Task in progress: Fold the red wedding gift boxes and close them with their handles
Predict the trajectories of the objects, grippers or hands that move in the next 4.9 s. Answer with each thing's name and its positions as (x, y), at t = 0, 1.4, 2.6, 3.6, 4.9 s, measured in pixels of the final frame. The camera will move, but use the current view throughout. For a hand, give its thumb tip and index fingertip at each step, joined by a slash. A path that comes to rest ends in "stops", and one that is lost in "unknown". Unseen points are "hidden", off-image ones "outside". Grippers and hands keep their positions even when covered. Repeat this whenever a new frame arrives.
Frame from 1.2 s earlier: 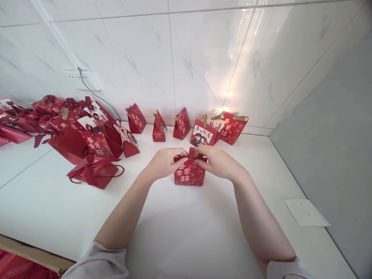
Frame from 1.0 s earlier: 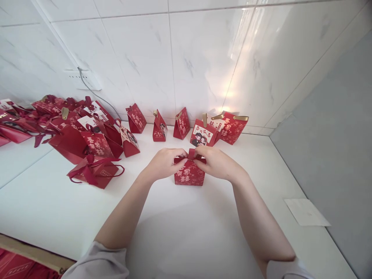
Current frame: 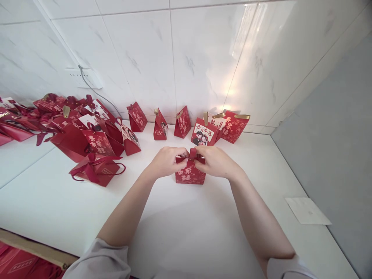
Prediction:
left hand: (185, 161)/(187, 162) (188, 160)/(190, 161) (187, 165)/(179, 168) (187, 168)/(184, 169) (188, 163)/(187, 162)
right hand: (198, 161)/(197, 161) (194, 154)/(193, 156) (205, 157)/(203, 160) (212, 163)/(213, 166) (205, 158)/(205, 161)

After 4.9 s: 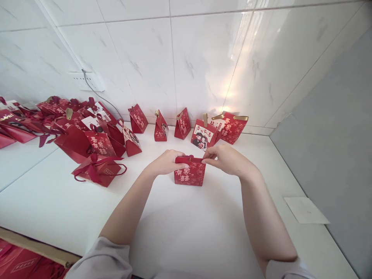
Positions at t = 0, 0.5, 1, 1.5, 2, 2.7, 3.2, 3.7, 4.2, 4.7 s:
red triangular gift box with gold characters: (189, 171) (178, 152) (185, 148) (183, 147) (183, 147) (183, 152) (183, 149) (184, 147) (183, 146) (185, 145)
left hand: (188, 163)/(187, 162) (166, 145)/(160, 139) (176, 149)/(178, 149) (174, 148)/(177, 147) (174, 148)/(176, 149) (176, 147)/(177, 144) (175, 149)/(179, 146) (174, 148)/(176, 150) (174, 153)/(175, 154) (183, 157)/(178, 142)
right hand: (205, 157)/(205, 160) (187, 155)/(187, 147) (193, 150)/(196, 146) (193, 150)/(193, 151) (193, 150)/(193, 151) (194, 150)/(193, 154) (193, 150)/(191, 156) (195, 149)/(194, 155) (193, 152)/(193, 153) (191, 155)/(196, 140)

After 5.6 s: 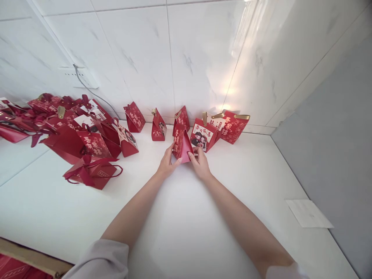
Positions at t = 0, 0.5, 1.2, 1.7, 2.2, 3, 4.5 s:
left hand: (182, 159)/(175, 142) (185, 164)/(176, 142) (183, 161)/(179, 144) (186, 167)/(181, 145) (181, 160)/(179, 144) (185, 167)/(180, 145) (168, 147)/(169, 139)
right hand: (190, 153)/(190, 151) (197, 151)/(194, 156) (194, 155)/(196, 162) (198, 152)/(198, 157) (193, 156)/(196, 162) (197, 153)/(198, 158) (190, 152)/(190, 143)

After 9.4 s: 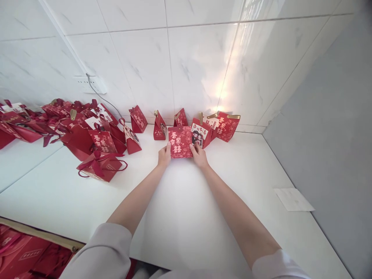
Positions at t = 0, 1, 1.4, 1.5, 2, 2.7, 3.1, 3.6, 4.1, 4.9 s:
right hand: (192, 145)/(191, 150) (189, 146)/(190, 151) (189, 146)/(190, 151) (189, 146)/(190, 151) (190, 145)/(190, 150) (191, 145)/(190, 150) (191, 145)/(191, 150) (191, 145)/(190, 150) (191, 144)/(191, 150) (181, 155)/(189, 137)

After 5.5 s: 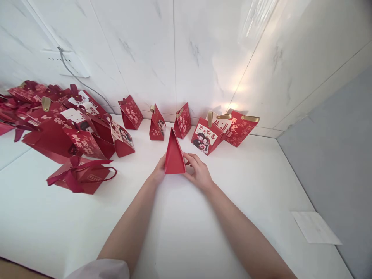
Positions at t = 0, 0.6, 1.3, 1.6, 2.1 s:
red triangular gift box with gold characters: (175, 155) (181, 145) (183, 151) stops
left hand: (170, 154)/(180, 150) (174, 155)/(170, 156) (171, 152)/(172, 152) (171, 153)/(172, 151) (170, 152)/(167, 147)
right hand: (182, 171)/(182, 153) (197, 156)/(193, 153) (193, 156)/(192, 148) (194, 155)/(192, 149) (190, 158)/(191, 153)

